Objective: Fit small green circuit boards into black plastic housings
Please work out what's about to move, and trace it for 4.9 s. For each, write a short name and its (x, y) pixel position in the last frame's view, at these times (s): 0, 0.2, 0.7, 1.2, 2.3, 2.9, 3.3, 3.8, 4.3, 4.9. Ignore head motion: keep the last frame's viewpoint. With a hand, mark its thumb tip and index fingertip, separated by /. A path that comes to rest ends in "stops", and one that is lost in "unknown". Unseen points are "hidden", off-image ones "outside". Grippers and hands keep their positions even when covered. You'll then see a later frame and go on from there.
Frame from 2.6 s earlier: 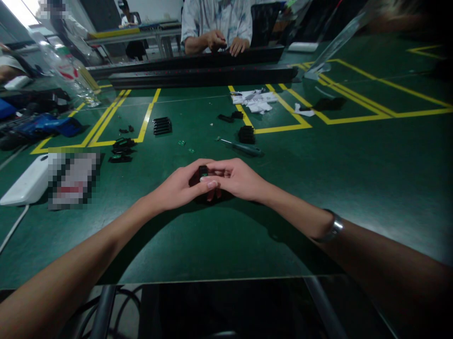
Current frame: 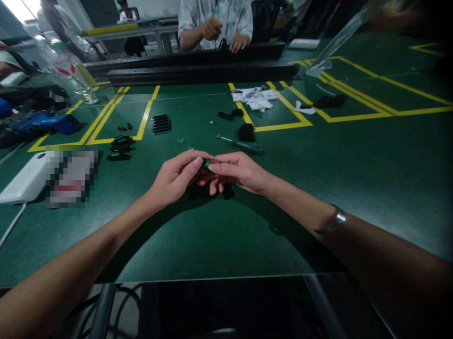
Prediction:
small green circuit board: (207, 165) (209, 169) (210, 173) (207, 174) hidden hidden hidden hidden hidden (207, 173)
left hand: (202, 163)/(214, 158) (205, 165)/(217, 163) (208, 168)/(221, 161) (219, 191)/(222, 168) (209, 171)/(222, 160) (210, 168)/(222, 162) (208, 170)/(220, 161) (209, 170)/(222, 164) (210, 171)/(222, 168) (206, 164)/(220, 162)
right hand: (207, 169)/(201, 175) (205, 177)/(202, 181) (203, 181)/(201, 186) (203, 181)/(201, 185) (203, 183)/(201, 185) (202, 182)/(204, 186) (203, 183)/(204, 187) (203, 182)/(202, 186) (204, 182)/(203, 187) (206, 162)/(203, 177)

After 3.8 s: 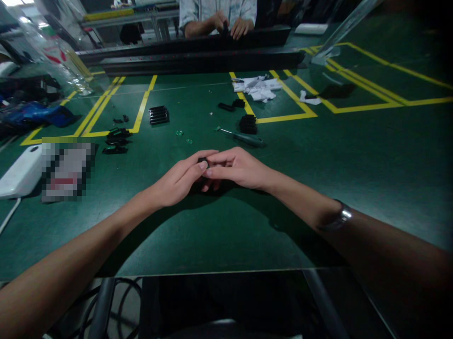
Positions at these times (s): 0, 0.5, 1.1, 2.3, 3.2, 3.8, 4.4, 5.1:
black plastic housing: (204, 163) (204, 164) (205, 163) (204, 154) (202, 152) (202, 154) (203, 157) (204, 161)
left hand: (208, 163)/(222, 157) (210, 163)/(222, 160) (206, 156)/(220, 155) (203, 150)/(213, 155) (202, 150)/(208, 157) (199, 147)/(212, 150) (201, 148)/(216, 152) (204, 178)/(220, 146)
right hand: (202, 175)/(201, 180) (202, 175)/(202, 180) (205, 154)/(202, 170) (204, 151)/(196, 162) (203, 152)/(192, 160) (205, 149)/(193, 156) (203, 153)/(192, 158) (204, 165)/(205, 168)

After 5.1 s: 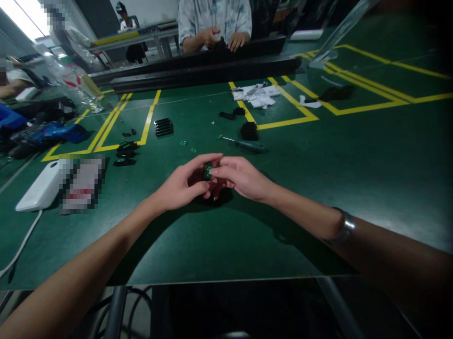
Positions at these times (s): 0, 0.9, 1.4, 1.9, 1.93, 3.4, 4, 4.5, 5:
black plastic housing: (207, 170) (208, 176) (210, 177) (208, 172) (209, 172) (196, 159) (197, 158) (198, 159) (203, 160)
small green circuit board: (209, 170) (211, 176) (212, 181) hidden hidden hidden hidden (209, 148) (212, 157)
left hand: (208, 187)/(222, 156) (211, 190)/(227, 161) (209, 191)/(227, 163) (210, 187)/(226, 161) (210, 187)/(226, 161) (206, 165)/(206, 149) (206, 166)/(206, 150) (206, 169)/(209, 149) (210, 170)/(208, 152)
right hand: (208, 174)/(209, 177) (210, 186)/(205, 184) (210, 189)/(203, 185) (207, 183)/(203, 182) (207, 183)/(203, 182) (213, 316)/(211, 319) (212, 337)/outside (212, 150)/(211, 145) (211, 154)/(208, 152)

